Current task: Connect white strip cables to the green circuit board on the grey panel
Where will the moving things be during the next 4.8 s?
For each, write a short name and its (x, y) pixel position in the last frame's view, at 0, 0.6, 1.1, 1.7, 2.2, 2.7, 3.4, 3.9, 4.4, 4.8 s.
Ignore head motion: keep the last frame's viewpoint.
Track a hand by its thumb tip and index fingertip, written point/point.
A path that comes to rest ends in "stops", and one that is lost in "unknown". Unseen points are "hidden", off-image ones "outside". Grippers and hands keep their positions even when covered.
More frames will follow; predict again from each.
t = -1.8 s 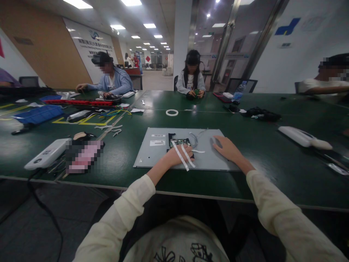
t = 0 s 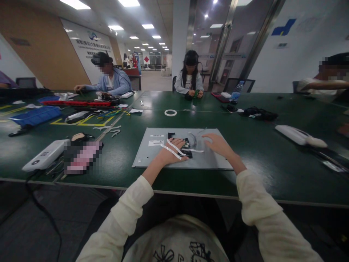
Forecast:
white strip cable: (193, 151) (192, 150) (192, 150) (187, 150) (190, 146) (197, 132) (190, 139) (183, 143) (181, 136) (180, 135)
white strip cable: (176, 148) (176, 148) (176, 148) (176, 147) (175, 148) (175, 148) (168, 142) (168, 139) (168, 135) (167, 139)
white strip cable: (171, 151) (171, 151) (171, 151) (171, 151) (171, 151) (171, 151) (167, 148) (163, 144) (164, 139) (163, 142)
left hand: (188, 159)/(186, 144) (188, 159)/(186, 144) (188, 159)/(186, 144) (188, 159)/(187, 144) (188, 159)/(186, 144) (188, 159)/(185, 139) (180, 140)/(180, 131) (179, 141)/(181, 140) (175, 133)/(176, 134) (174, 135)/(177, 133)
right hand: (204, 141)/(200, 138) (208, 135)/(206, 133) (195, 144)/(196, 146) (193, 148)/(195, 149) (195, 143)/(197, 146) (202, 135)/(202, 136) (196, 140)/(194, 139) (187, 143)/(185, 144) (184, 134)/(183, 136) (186, 134)/(182, 136)

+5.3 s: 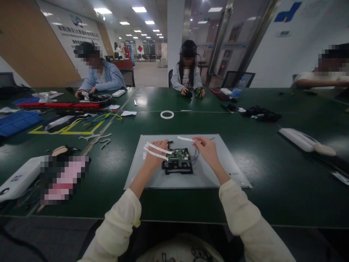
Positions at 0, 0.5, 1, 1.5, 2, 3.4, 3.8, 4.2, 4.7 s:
white strip cable: (186, 139) (184, 142) (187, 139) (184, 142) (177, 138) (173, 143) (174, 146) stops
white strip cable: (159, 148) (158, 150) (162, 151) (164, 151) (163, 150) (165, 153) (165, 154) (165, 155) (163, 156)
white strip cable: (155, 154) (156, 155) (160, 156) (161, 156) (160, 155) (162, 157) (162, 158) (162, 158) (160, 159)
left hand: (166, 146)/(168, 143) (170, 152)/(167, 145) (173, 152)/(168, 143) (173, 151)/(168, 142) (171, 150)/(167, 141) (174, 154)/(171, 149) stops
right hand: (194, 140)/(192, 140) (191, 143)/(191, 143) (194, 142)/(193, 142) (190, 144)/(188, 143) (183, 140)/(181, 139) (174, 145)/(175, 147) (177, 146)/(178, 149) (178, 146)/(182, 149) (182, 143)/(183, 145)

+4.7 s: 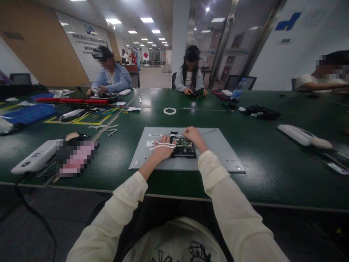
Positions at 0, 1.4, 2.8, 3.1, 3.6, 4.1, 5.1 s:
white strip cable: (165, 143) (193, 148) (198, 150) (199, 151) stops
white strip cable: (162, 146) (170, 149) (175, 155) (175, 154) (173, 153) (163, 145) (171, 143)
left hand: (174, 143)/(172, 138) (182, 145)/(187, 139) (190, 157)/(196, 154) (189, 156)/(194, 153) (188, 155)/(189, 156) (176, 141)/(174, 143) (172, 136)/(172, 141)
right hand: (183, 133)/(184, 135) (201, 145)/(204, 151) (197, 150)/(202, 150) (204, 149)/(208, 150) (208, 148)/(211, 151) (182, 154)/(174, 145) (180, 156)/(176, 155)

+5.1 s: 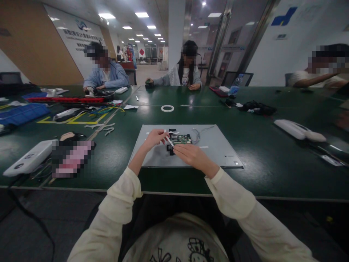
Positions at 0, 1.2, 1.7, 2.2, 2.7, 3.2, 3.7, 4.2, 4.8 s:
grey metal panel: (183, 146) (183, 146) (183, 146) (183, 146) (184, 145) (220, 142) (252, 142) (258, 141) (261, 143)
green circuit board on black bracket: (181, 140) (181, 140) (181, 140) (181, 140) (182, 140) (210, 131) (241, 130) (253, 133) (256, 133)
white strip cable: (203, 147) (203, 147) (203, 147) (203, 147) (200, 147) (225, 143) hidden hidden hidden
white strip cable: (170, 140) (173, 150) (173, 150) (168, 144) hidden hidden hidden hidden hidden
left hand: (170, 133)/(170, 138) (168, 141)/(166, 141) (167, 142)/(166, 144) (163, 137)/(162, 138) (159, 130)/(158, 133) (162, 132)/(161, 135) (164, 133)/(163, 135) (166, 135)/(164, 137) (169, 139)/(167, 141)
right hand: (179, 153)/(174, 152) (179, 171)/(170, 158) (182, 168)/(173, 160) (175, 172)/(164, 161) (172, 163)/(167, 152) (191, 137)/(191, 132) (215, 128)/(218, 127) (225, 126)/(229, 128) (229, 128)/(236, 128)

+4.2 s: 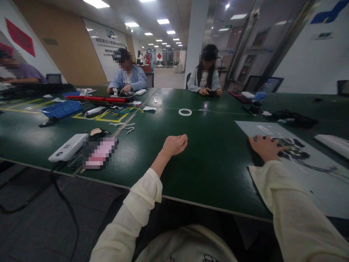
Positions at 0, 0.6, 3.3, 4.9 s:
grey metal panel: (297, 159) (305, 160) stops
green circuit board on black bracket: (288, 148) (292, 148) hidden (201, 145)
left hand: (187, 140)/(184, 142) (189, 144)/(186, 146) (191, 149)/(188, 152) (189, 143)/(190, 143)
right hand: (251, 137)/(256, 138) (256, 139)/(264, 140) unknown

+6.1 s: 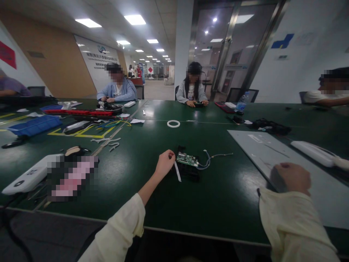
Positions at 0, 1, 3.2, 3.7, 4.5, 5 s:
white strip cable: (256, 139) (256, 139) hidden (189, 154) stops
white strip cable: (269, 166) (167, 155) (178, 162) (174, 166) (175, 169) (174, 169)
left hand: (175, 157)/(177, 158) (181, 153)/(181, 148) (187, 157)/(186, 153) (185, 155)/(187, 152) (187, 156)/(189, 156) (185, 154)/(187, 152)
right hand: (277, 166)/(277, 165) (174, 150)/(169, 148) unknown

